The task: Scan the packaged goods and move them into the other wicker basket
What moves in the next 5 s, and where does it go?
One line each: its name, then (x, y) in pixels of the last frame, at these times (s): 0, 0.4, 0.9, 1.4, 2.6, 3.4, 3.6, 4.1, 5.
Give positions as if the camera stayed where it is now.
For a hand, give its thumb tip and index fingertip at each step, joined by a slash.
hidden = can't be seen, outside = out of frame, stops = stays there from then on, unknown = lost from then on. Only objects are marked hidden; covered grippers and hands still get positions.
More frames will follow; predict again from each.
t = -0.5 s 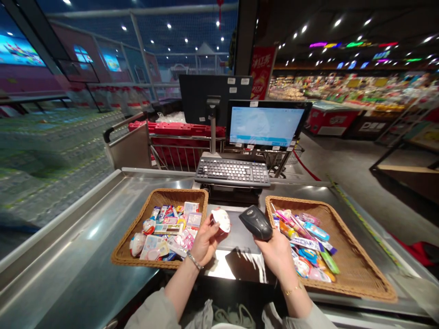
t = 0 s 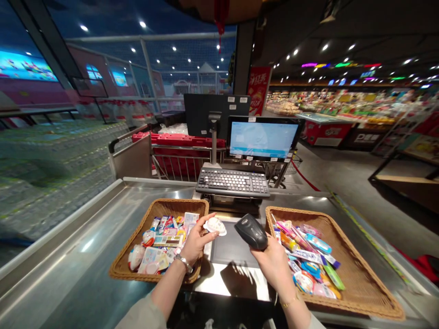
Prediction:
black handheld barcode scanner: (251, 232) (244, 233) (241, 235) (241, 236) (278, 233) (325, 243) (328, 245) (295, 230) (234, 220)
white egg-shaped candy: (215, 226) (214, 224) (217, 219) (220, 219) (252, 209) (287, 231) (295, 234) hidden hidden
left hand: (217, 233)/(213, 215) (215, 232)/(212, 216) (216, 226)/(216, 213) (218, 226)/(217, 213) (251, 218)/(250, 203) (286, 241)/(290, 225) (289, 238)/(297, 223) (262, 224)/(267, 212) (186, 220)/(185, 208)
right hand: (257, 247)/(252, 239) (252, 248)/(246, 237) (251, 251)/(245, 238) (250, 253)/(244, 242) (282, 247)/(281, 231) (321, 254)/(329, 245) (325, 257)/(330, 249) (294, 242)/(297, 232) (236, 230)/(239, 224)

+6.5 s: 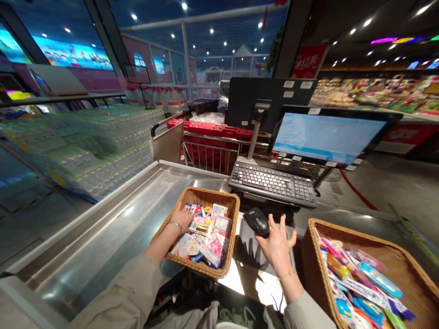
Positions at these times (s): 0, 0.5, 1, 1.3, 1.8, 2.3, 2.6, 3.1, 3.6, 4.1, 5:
black handheld barcode scanner: (257, 222) (256, 223) (255, 223) (254, 224) (257, 225) (259, 227) (260, 228) (262, 228) (270, 229) (293, 235) (353, 261)
narrow white and gold pack: (200, 228) (207, 218) (212, 211) (219, 207) (234, 205) (244, 208) (250, 209) (253, 209) (262, 208) (283, 213) (333, 231)
left hand: (189, 226)/(191, 224) (200, 222)/(202, 216) (203, 214)/(208, 208) (208, 211)/(213, 203) (223, 211)/(225, 202) (232, 214)/(236, 204) (238, 215)/(240, 205) (241, 215)/(244, 204) (249, 215)/(252, 205) (267, 217)/(271, 207) (311, 233)/(316, 222)
right hand: (261, 232)/(262, 227) (261, 234)/(260, 230) (261, 234)/(259, 228) (262, 235)/(260, 228) (266, 238)/(263, 230) (267, 240)/(265, 230) (268, 239)/(267, 232) (270, 240)/(268, 233) (279, 241)/(275, 235) (300, 251)/(299, 239) (352, 272)/(362, 268)

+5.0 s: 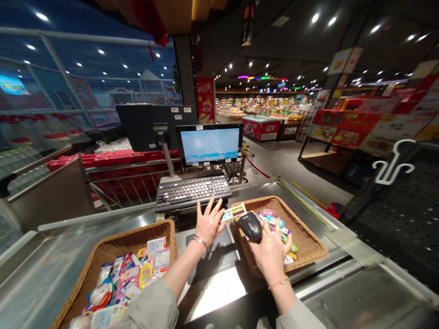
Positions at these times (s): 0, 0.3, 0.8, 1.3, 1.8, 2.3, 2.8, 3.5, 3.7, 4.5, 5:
black handheld barcode scanner: (250, 226) (261, 226) (278, 229) (279, 229) (245, 225) (211, 233) (195, 240) stops
narrow white and gold pack: (235, 212) (243, 213) (256, 216) (260, 215) hidden hidden hidden hidden hidden hidden hidden
small yellow container: (145, 275) (145, 275) (145, 275) (145, 275) (145, 275) (145, 275) (145, 275) (145, 275) (147, 274) (145, 256) (152, 251)
left hand: (225, 221)/(226, 211) (233, 221)/(235, 211) (245, 220)/(250, 212) (252, 215)/(251, 201) (222, 219)/(215, 202) (177, 241)/(169, 224) (142, 262)/(136, 248) (144, 287)/(146, 263) (143, 292)/(149, 268) (149, 269)/(148, 239) (157, 263)/(151, 233)
right hand: (250, 234)/(256, 227) (263, 233)/(268, 227) (280, 238)/(283, 233) (281, 239)/(284, 231) (247, 233)/(250, 224) (217, 244)/(218, 234) (202, 249)/(201, 241) (202, 248)/(202, 243) (204, 246)/(204, 241) stops

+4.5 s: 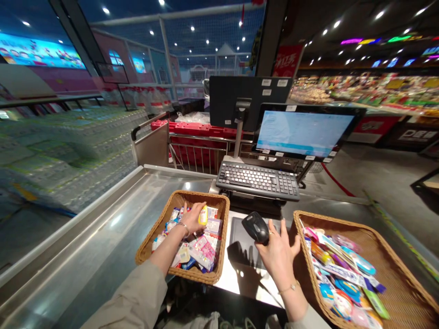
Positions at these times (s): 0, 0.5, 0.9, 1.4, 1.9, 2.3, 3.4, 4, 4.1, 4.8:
black handheld barcode scanner: (255, 228) (255, 229) (257, 231) (257, 231) (256, 233) (255, 233) (259, 234) (261, 234) (261, 234) (266, 234)
small yellow container: (203, 216) (211, 216) (226, 224) (219, 229) (217, 230) (213, 226) (234, 216) (240, 214) (241, 213) (245, 213)
left hand: (204, 227)/(207, 204) (213, 227)/(213, 201) (229, 236)/(224, 210) (222, 242)/(220, 216) (219, 235)/(219, 230) (212, 231)/(215, 223) (229, 220)/(232, 210) (234, 219)/(237, 209) (235, 218)/(238, 209) (238, 217)/(242, 207)
right hand: (261, 239)/(261, 233) (263, 242)/(262, 236) (265, 244)/(263, 235) (265, 245)/(263, 239) (264, 246)/(262, 239) (264, 247)/(262, 239) (268, 247)/(265, 240) (270, 246)/(267, 240) (270, 245)/(268, 240) (276, 248)/(273, 240)

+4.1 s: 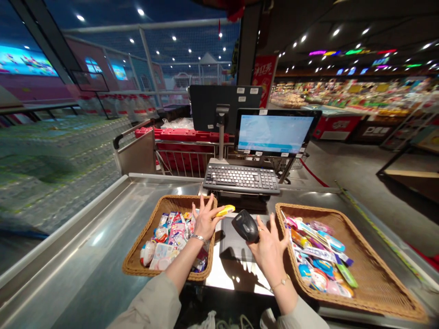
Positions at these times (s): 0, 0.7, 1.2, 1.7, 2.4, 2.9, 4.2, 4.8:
black handheld barcode scanner: (245, 227) (249, 226) (260, 226) (286, 232) (321, 240) (342, 247) (281, 224) (244, 224)
small yellow container: (226, 210) (228, 209) (236, 208) (254, 206) (276, 211) (286, 220) (317, 264) (317, 264)
left hand: (221, 216)/(224, 206) (224, 214)/(227, 205) (235, 212)/(238, 203) (254, 212)/(258, 202) (282, 215)/(287, 208) (295, 224)/(300, 217) unknown
right hand: (253, 236)/(251, 231) (258, 237)/(255, 231) (269, 239)/(266, 223) (293, 243)/(295, 232) (329, 254)/(333, 245) (347, 261)/(353, 254) (286, 236)/(287, 227) (250, 236)/(251, 231)

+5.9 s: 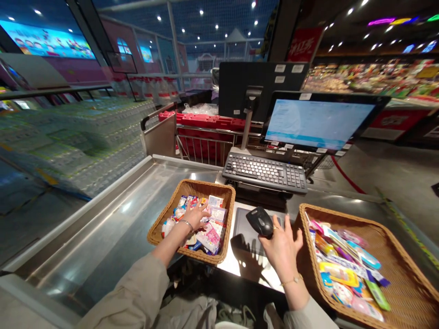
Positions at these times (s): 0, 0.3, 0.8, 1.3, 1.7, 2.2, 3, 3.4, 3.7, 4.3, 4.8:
black handheld barcode scanner: (260, 221) (261, 222) (260, 222) (265, 223) (265, 223) (261, 220) (265, 215) (268, 217) (270, 218) (278, 219) (311, 230)
flat pink packet: (209, 238) (209, 238) (209, 238) (209, 238) (210, 237) (215, 212) (234, 199) (244, 201) (246, 202) (255, 201) (283, 206)
left hand: (207, 229)/(211, 219) (202, 245)/(204, 226) (208, 234)/(213, 226) (202, 237)/(211, 228) (203, 237)/(211, 228) (207, 216)/(209, 203) (227, 207)/(223, 192) (235, 209)/(233, 193) (237, 209)/(235, 193) (245, 208)/(243, 192) (269, 211)/(268, 194)
right hand: (265, 234)/(265, 229) (266, 234)/(266, 228) (265, 234)/(266, 229) (270, 235)/(270, 228) (269, 235)/(269, 231) (266, 231)/(266, 227) (272, 228)/(271, 221) (275, 230)/(273, 224) (277, 230)/(275, 225) (286, 233)/(284, 227) (316, 243)/(318, 236)

